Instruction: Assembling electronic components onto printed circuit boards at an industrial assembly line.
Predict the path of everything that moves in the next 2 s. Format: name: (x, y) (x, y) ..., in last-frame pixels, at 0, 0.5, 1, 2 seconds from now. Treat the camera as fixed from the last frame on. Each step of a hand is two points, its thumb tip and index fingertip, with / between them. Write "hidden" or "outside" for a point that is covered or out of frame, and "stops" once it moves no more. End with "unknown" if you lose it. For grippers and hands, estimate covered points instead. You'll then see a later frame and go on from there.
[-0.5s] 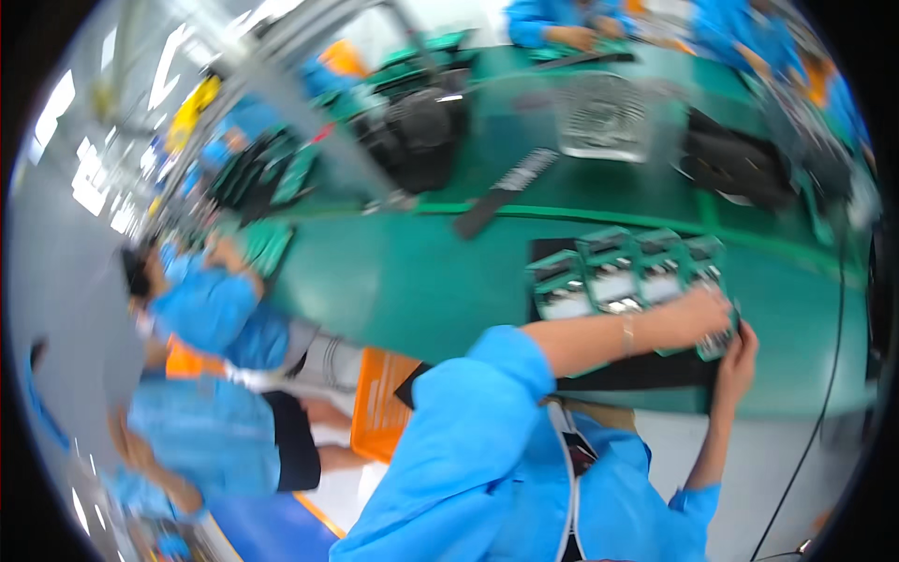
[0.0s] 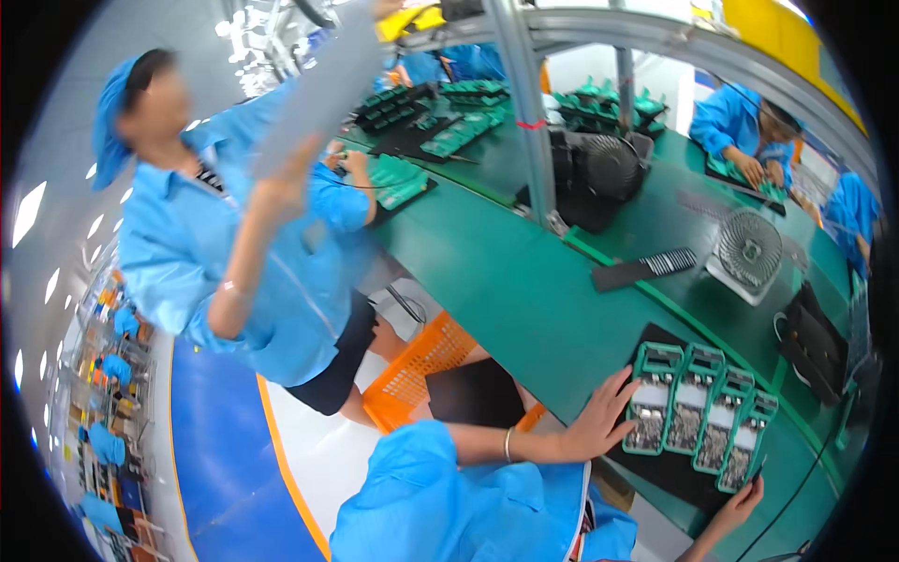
black strip of white labels: (643, 268) (643, 268) (649, 262) (626, 446)
dark metal tweezers: (756, 473) (749, 483) (704, 476) (656, 450)
left hand: (635, 424)/(644, 389) (649, 373)/(646, 341) (617, 289)/(625, 267) (569, 443)/(597, 443)
right hand: (751, 486)/(761, 477) (740, 491)/(752, 483) (690, 483)/(695, 471) (637, 450)/(641, 443)

